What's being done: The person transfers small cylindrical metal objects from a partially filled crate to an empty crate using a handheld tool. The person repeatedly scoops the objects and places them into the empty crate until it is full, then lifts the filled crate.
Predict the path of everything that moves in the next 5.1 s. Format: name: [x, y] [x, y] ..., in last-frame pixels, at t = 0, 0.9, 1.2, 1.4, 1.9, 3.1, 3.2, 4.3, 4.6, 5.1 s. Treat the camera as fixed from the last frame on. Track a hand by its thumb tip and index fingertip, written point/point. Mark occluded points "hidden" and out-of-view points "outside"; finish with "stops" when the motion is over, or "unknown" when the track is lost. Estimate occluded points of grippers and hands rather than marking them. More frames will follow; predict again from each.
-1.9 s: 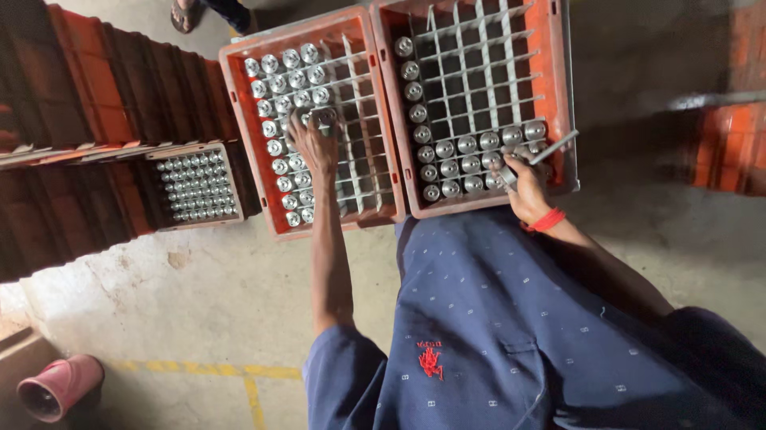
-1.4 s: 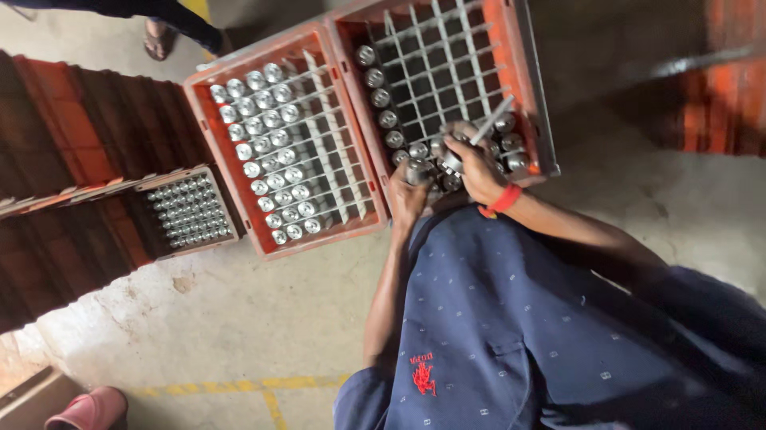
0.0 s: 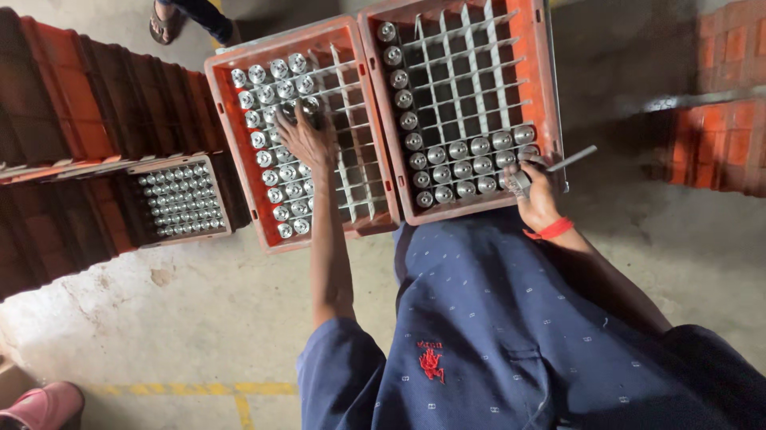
metal gauge tool with rod handle: [545, 171] [488, 155] [494, 160] [534, 137] [539, 168] [504, 167] [511, 159] [517, 160] [507, 167] [498, 166]
shiny metal cylinder: [309, 107] [447, 192] [470, 193] [449, 168] [434, 138] stops
shiny metal cylinder: [307, 170] [307, 170] [307, 170] [307, 170] [307, 170] [476, 195] [487, 190] [454, 133] stops
shiny metal cylinder: [313, 188] [313, 188] [313, 188] [313, 188] [313, 188] [313, 188] [313, 188] [311, 188] [298, 203] [472, 195]
left hand: [323, 108]/[298, 91] [449, 201]/[439, 180] [482, 203]/[467, 182] [459, 183]/[436, 159] [357, 175]/[354, 160] [484, 207]/[474, 188] [497, 206]/[486, 190] [324, 186]/[300, 181] [303, 206]/[293, 194] [477, 208]/[468, 190]
right hand: [521, 161]/[522, 155] [460, 152]/[460, 147] [469, 160]/[467, 156] [505, 134]/[506, 127] [514, 161]/[513, 155] [478, 163]/[477, 161] [485, 161]/[480, 155] [494, 158]/[494, 153] [480, 167]/[479, 161] [471, 162]/[469, 158]

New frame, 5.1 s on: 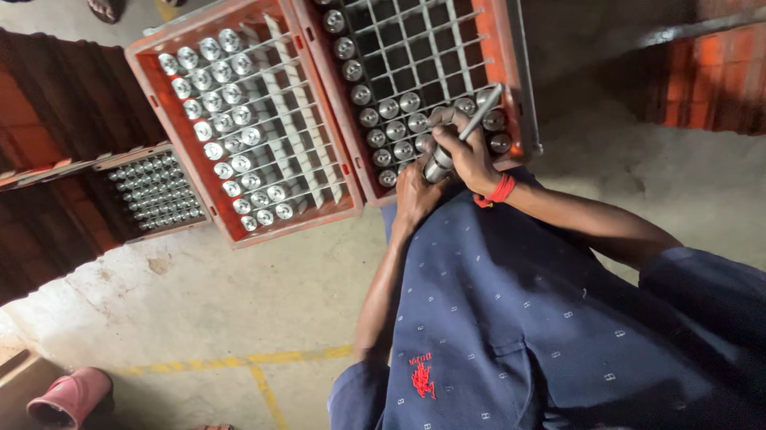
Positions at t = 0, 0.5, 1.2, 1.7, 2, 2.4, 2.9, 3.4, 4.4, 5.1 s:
metal gauge tool with rod handle: [464, 133] [536, 95] [503, 126] [460, 132] [466, 129] [510, 106] [534, 114] [498, 122] [476, 125] [554, 99]
shiny metal cylinder: [438, 167] [436, 105] [434, 92] stops
shiny metal cylinder: [276, 192] [276, 192] [277, 194] [315, 173] [436, 166] [462, 153] [460, 83] stops
shiny metal cylinder: [284, 211] [284, 211] [284, 211] [284, 211] [284, 211] [284, 211] [284, 211] [284, 209] [455, 150] [484, 75]
left hand: [449, 179]/[438, 159] [429, 133]/[430, 93] [292, 188]/[265, 186] [338, 167]/[332, 172] [444, 179]/[436, 157] [477, 164]/[459, 143] [420, 142]/[428, 119] [303, 205]/[282, 207] [460, 159]/[441, 130] [431, 138]/[438, 107]
right hand: [435, 131]/[432, 127] [505, 91]/[504, 84] [477, 123]/[477, 117] [434, 133]/[432, 127] [436, 130]/[433, 126] [483, 102]/[482, 94] [509, 109]/[508, 104] [474, 121]/[475, 115] [446, 122]/[443, 117] [525, 95]/[526, 86]

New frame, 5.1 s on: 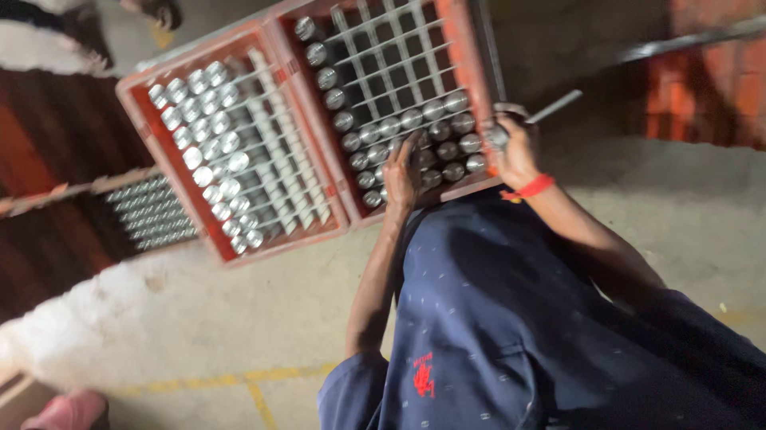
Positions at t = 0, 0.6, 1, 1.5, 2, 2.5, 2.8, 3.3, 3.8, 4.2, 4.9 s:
metal gauge tool with rod handle: [527, 121] [473, 142] [438, 146] [460, 142] [503, 120] [476, 138] [468, 147] [438, 138] [503, 109] [498, 128] [464, 151]
shiny metal cylinder: [235, 212] [232, 218] [339, 174] [439, 175] [355, 118] [362, 112] stops
shiny metal cylinder: [247, 221] [247, 221] [247, 221] [247, 221] [247, 221] [247, 221] [240, 230] [405, 181] [414, 147] [382, 106] [382, 106]
left hand: [411, 159]/[416, 130] [249, 207]/[224, 206] [358, 170]/[351, 167] [451, 186]/[437, 169] [353, 137]/[357, 109] [260, 214]/[238, 215] [251, 231]/[228, 228] [409, 191]/[399, 169] [424, 164]/[411, 140] [365, 133]/[367, 112] [252, 246]/[234, 241]
right hand: [499, 117]/[500, 109] [450, 140]/[451, 135] [414, 148]/[412, 142] [437, 141]/[433, 134] [478, 116]/[477, 111] [453, 137]/[453, 132] [442, 146]/[441, 141] [411, 141]/[410, 135] [472, 106]/[473, 99] [474, 123]/[473, 118] [439, 150]/[437, 144]

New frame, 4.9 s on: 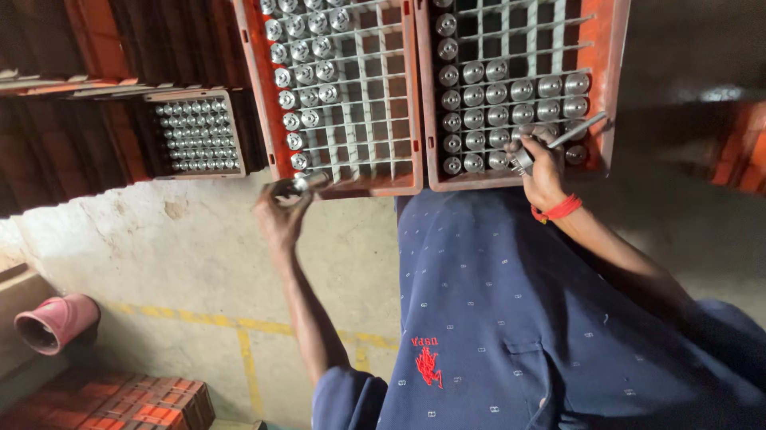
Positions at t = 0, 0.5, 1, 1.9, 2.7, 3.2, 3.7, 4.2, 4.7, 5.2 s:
metal gauge tool with rod handle: [552, 145] [538, 123] [571, 135] [611, 140] [528, 128] [562, 125] [639, 117] [609, 137] [555, 142] [553, 131]
shiny metal cylinder: [309, 183] [477, 157] [537, 162] [523, 67] stops
shiny metal cylinder: [299, 161] [299, 161] [299, 161] [299, 161] [435, 147] [527, 155] [544, 68] [550, 63] stops
shiny metal cylinder: [303, 180] [303, 180] [303, 180] [303, 180] [303, 180] [303, 180] [303, 180] [306, 178] [298, 180] [510, 161]
left hand: [311, 187]/[294, 178] [472, 172]/[467, 141] [542, 178]/[531, 151] [323, 155]/[293, 141] [441, 151]/[439, 136] [530, 171]/[517, 145] [509, 101]/[531, 66] [305, 173]/[281, 164] [293, 189]/[290, 165] [504, 176]/[499, 154]
right hand: [524, 137]/[524, 131] [508, 117]/[510, 111] [541, 128]/[539, 121] [581, 130]/[584, 123] [501, 122]/[502, 116] [539, 117]/[537, 113] [611, 106]/[614, 99] [579, 128]/[580, 120] [525, 139]/[526, 132] [523, 123]/[522, 118]

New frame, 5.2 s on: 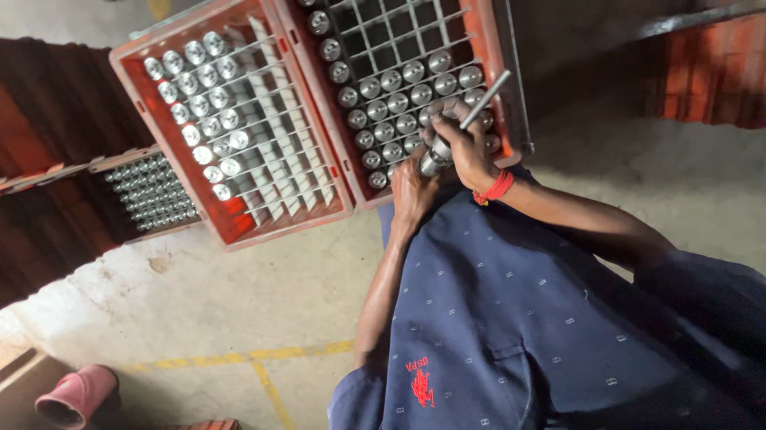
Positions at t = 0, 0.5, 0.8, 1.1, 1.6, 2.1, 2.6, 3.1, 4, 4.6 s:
metal gauge tool with rod handle: [464, 123] [569, 76] [554, 101] [546, 109] [490, 125] [451, 128] [553, 86] [541, 118] [444, 129] [537, 85]
shiny metal cylinder: [432, 161] [458, 79] [464, 49] stops
shiny metal cylinder: [223, 191] [223, 191] [223, 191] [223, 191] [219, 210] [422, 168] [396, 110] [361, 63] stops
shiny metal cylinder: [231, 167] [231, 167] [231, 167] [231, 167] [231, 167] [231, 167] [231, 167] [231, 167] [394, 167] [405, 113]
left hand: [438, 172]/[428, 152] [460, 103]/[451, 66] [419, 118]/[423, 89] [265, 179]/[239, 174] [235, 210]/[209, 206] [431, 176]/[420, 161] [411, 117]/[388, 97] [294, 145]/[287, 121] [403, 176]/[397, 156] [424, 125]/[401, 100]
right hand: [434, 121]/[432, 117] [533, 71]/[534, 61] [526, 97]/[524, 92] [514, 106]/[516, 98] [460, 123]/[459, 116] [422, 128]/[421, 122] [517, 81]/[518, 72] [509, 114]/[510, 105] [417, 129]/[416, 124] [505, 78]/[506, 71]

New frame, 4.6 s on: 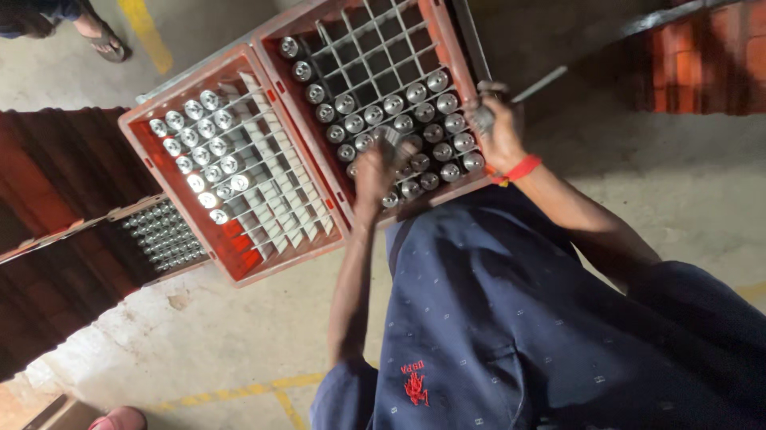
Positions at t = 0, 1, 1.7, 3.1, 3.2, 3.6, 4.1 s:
metal gauge tool with rod handle: [512, 102] [472, 140] [433, 152] [479, 141] [480, 147] [437, 150] [455, 139]
shiny metal cylinder: [390, 141] [365, 90] stops
shiny metal cylinder: [219, 216] [217, 217] [413, 189] [388, 77] stops
shiny metal cylinder: [239, 183] [239, 183] [239, 183] [243, 177] [231, 192] [363, 183] [439, 176]
left hand: [411, 149]/[387, 128] [234, 210]/[212, 209] [429, 200]/[421, 183] [260, 174]/[233, 171] [252, 191]/[224, 188] [378, 181]/[369, 176] [450, 187]/[433, 165]
right hand: [481, 98]/[481, 91] [449, 142]/[448, 136] [406, 155]/[403, 150] [454, 141]/[452, 134] [453, 146]/[450, 140] [412, 153]/[410, 147] [432, 142]/[429, 136]

